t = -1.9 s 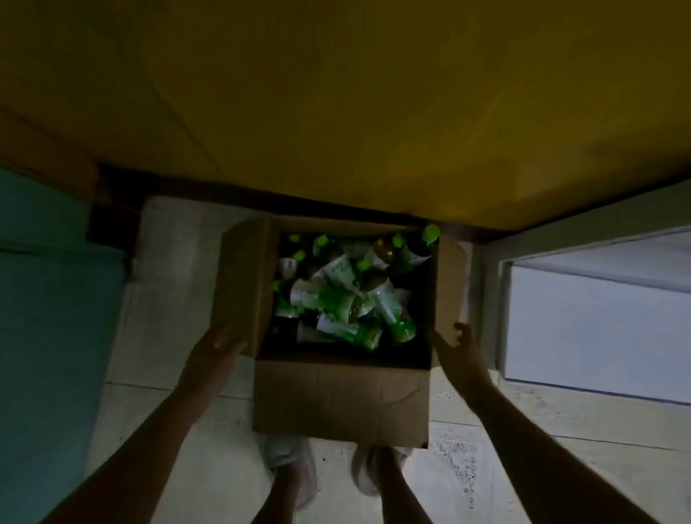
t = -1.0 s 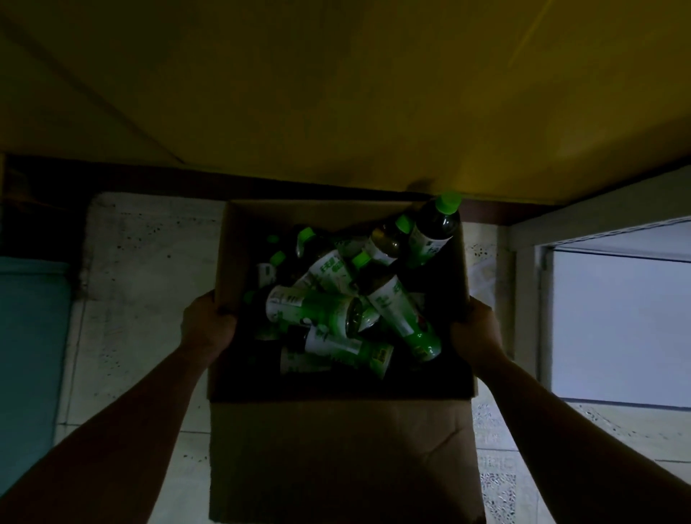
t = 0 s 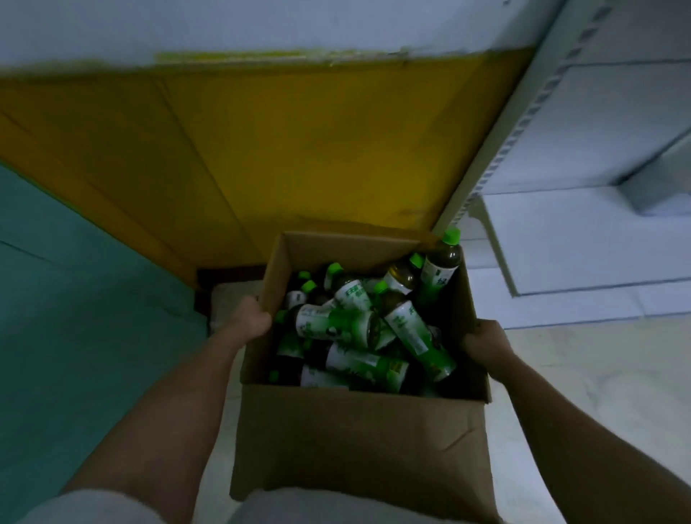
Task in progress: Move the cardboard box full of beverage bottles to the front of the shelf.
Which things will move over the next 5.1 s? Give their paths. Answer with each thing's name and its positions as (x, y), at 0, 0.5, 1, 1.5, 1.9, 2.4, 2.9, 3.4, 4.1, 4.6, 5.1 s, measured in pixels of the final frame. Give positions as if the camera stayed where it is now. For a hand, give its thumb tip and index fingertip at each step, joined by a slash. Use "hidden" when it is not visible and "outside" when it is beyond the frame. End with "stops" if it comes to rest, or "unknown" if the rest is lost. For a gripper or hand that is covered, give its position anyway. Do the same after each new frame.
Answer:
open cardboard box: (365, 362) (459, 455) outside outside outside outside outside outside outside outside outside
green tea bottle: (329, 324) (427, 410) outside outside outside outside outside outside outside outside outside
green tea bottle: (416, 335) (540, 467) outside outside outside outside outside outside outside outside outside
green tea bottle: (360, 364) (452, 466) outside outside outside outside outside outside outside outside outside
green tea bottle: (350, 293) (466, 384) outside outside outside outside outside outside outside outside outside
green tea bottle: (399, 279) (534, 387) outside outside outside outside outside outside outside outside outside
left hand: (267, 316)/(270, 317) (354, 372)/(352, 364) (634, 444)/(635, 446) outside outside outside outside outside outside outside outside
right hand: (463, 342)/(461, 342) (622, 503)/(615, 500) outside outside outside outside outside outside outside outside outside

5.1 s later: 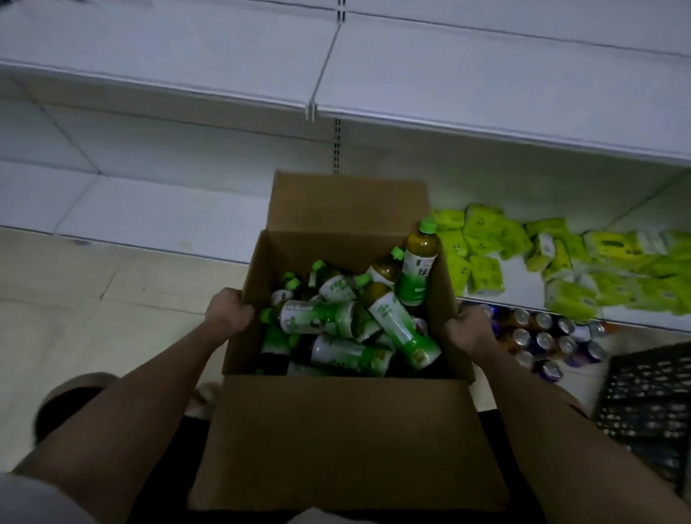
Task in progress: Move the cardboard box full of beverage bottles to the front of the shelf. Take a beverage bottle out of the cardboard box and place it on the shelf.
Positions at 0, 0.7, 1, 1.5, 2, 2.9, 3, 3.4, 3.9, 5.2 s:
open cardboard box: (350, 346) (339, 362) (339, 353) (338, 345) stops
green tea bottle: (313, 318) (316, 338) (315, 330) (314, 331) (314, 331) (311, 323) (311, 321) (313, 317) (300, 287) (323, 10)
green tea bottle: (398, 323) (371, 343) (369, 334) (367, 339) (367, 339) (365, 325) (365, 322) (363, 308) (358, 273) (432, 25)
green tea bottle: (344, 354) (335, 367) (335, 358) stops
green tea bottle: (336, 287) (331, 317) stops
green tea bottle: (383, 271) (368, 306) stops
left hand: (246, 313)/(247, 314) (268, 337)/(270, 335) (274, 330)/(274, 324) (281, 322)/(278, 319) (303, 312)/(290, 310) (325, 318)/(290, 313) (326, 320)/(290, 308) (320, 318)/(302, 288) (316, 270)/(313, 255) outside
right hand: (445, 327)/(450, 335) (394, 345)/(397, 344) (401, 342)/(400, 337) (389, 311)/(392, 312) (360, 313)/(362, 311) (356, 328)/(366, 317) (357, 328)/(366, 317) (356, 296)/(365, 292) (359, 247)/(349, 251) outside

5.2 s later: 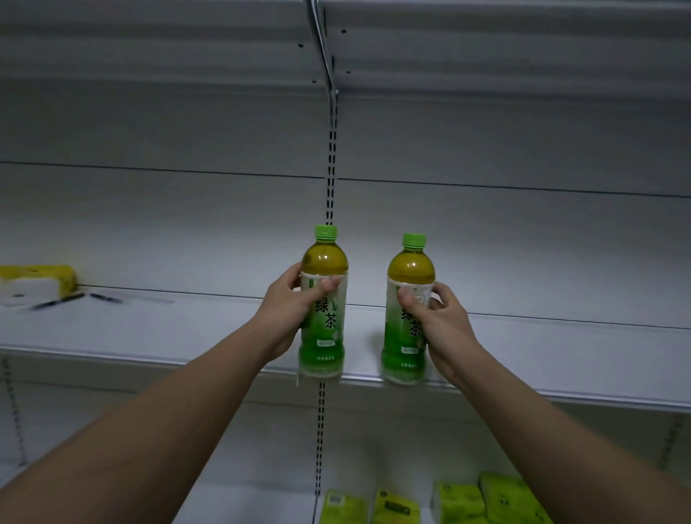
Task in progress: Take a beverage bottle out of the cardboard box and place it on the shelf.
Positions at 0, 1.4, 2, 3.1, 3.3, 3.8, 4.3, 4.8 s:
green tea bottle: (323, 305) (345, 278) (345, 271) stops
green tea bottle: (408, 311) (380, 280) (374, 273) (376, 280) stops
left hand: (338, 281)/(327, 266) (351, 302)/(334, 284) (349, 295)/(333, 279) (347, 339)/(325, 341) (334, 433)/(317, 433) outside outside outside
right hand: (399, 292)/(410, 284) (373, 299)/(383, 287) (368, 290)/(378, 281) (357, 337)/(371, 339) (343, 425)/(352, 420) outside outside outside

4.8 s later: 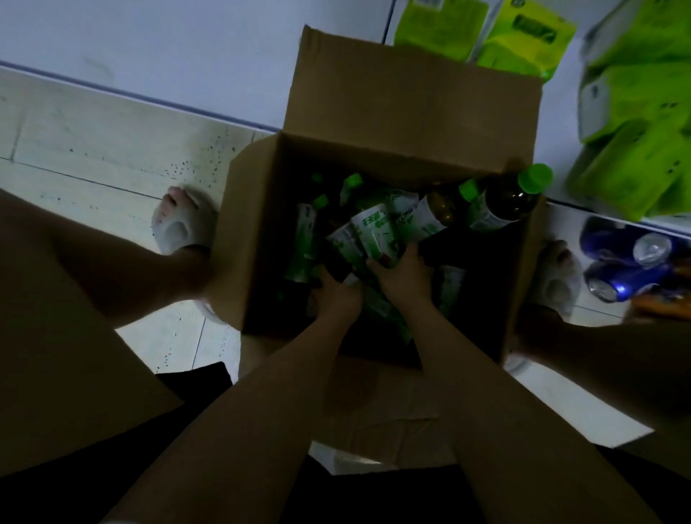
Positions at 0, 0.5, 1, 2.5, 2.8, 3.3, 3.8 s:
green tea bottle: (362, 303) (365, 298) (357, 280) hidden hidden hidden hidden
green tea bottle: (374, 229) (380, 232) (432, 256) hidden hidden hidden hidden
left hand: (363, 273)/(315, 264) (372, 276)/(305, 263) (378, 270)/(318, 191) unknown
right hand: (365, 258)/(400, 239) (371, 262)/(392, 247) (405, 291)/(422, 256) unknown

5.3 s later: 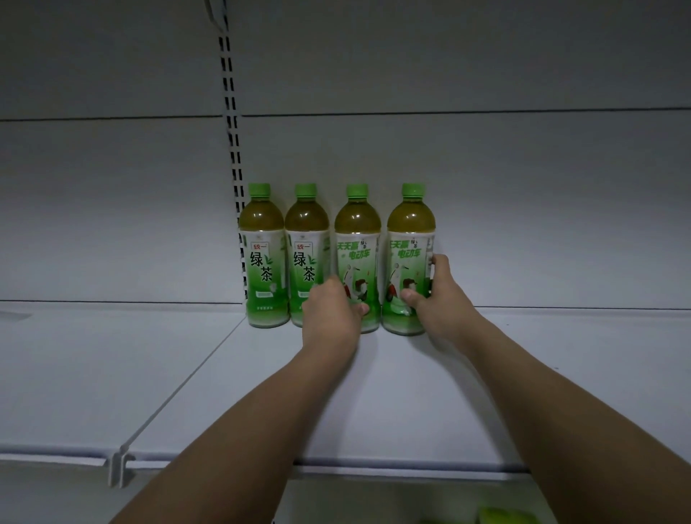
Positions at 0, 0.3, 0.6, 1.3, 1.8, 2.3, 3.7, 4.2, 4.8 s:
left hand: (365, 303)/(345, 293) (366, 300)/(347, 293) (366, 301)/(347, 297) (310, 387)/(280, 374) outside outside outside outside outside
right hand: (406, 287)/(416, 257) (403, 286)/(416, 255) (402, 287)/(418, 256) (351, 379)/(378, 392) outside outside outside outside outside

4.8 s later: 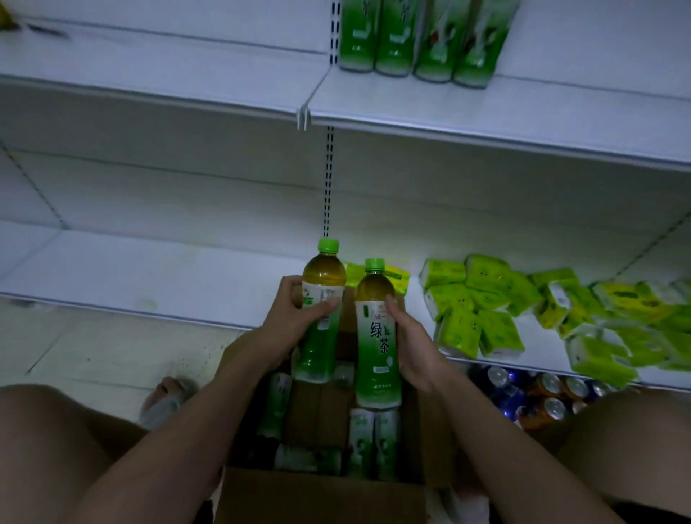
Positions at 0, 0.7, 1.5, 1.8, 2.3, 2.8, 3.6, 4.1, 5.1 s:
green tea bottle: (318, 313) (416, 86) (506, 20) (516, 19) (520, 21) (541, 22) (540, 16) stops
green tea bottle: (377, 337) (498, 202) (639, 16) (626, 14) (610, 27) (601, 22) (589, 20) stops
left hand: (337, 305)/(317, 287) (474, 64)/(427, 12) outside outside (522, 86)/(503, 37) (540, 81)/(516, 44) (531, 69)/(516, 54) (536, 57)/(521, 62) (350, 177)/(345, 188)
right hand: (384, 301)/(359, 313) (534, 134)/(461, 151) outside outside (569, 83)/(595, 52) (566, 67)/(587, 53) (552, 64)/(577, 54) (563, 69)/(584, 73) (390, 193)/(394, 209)

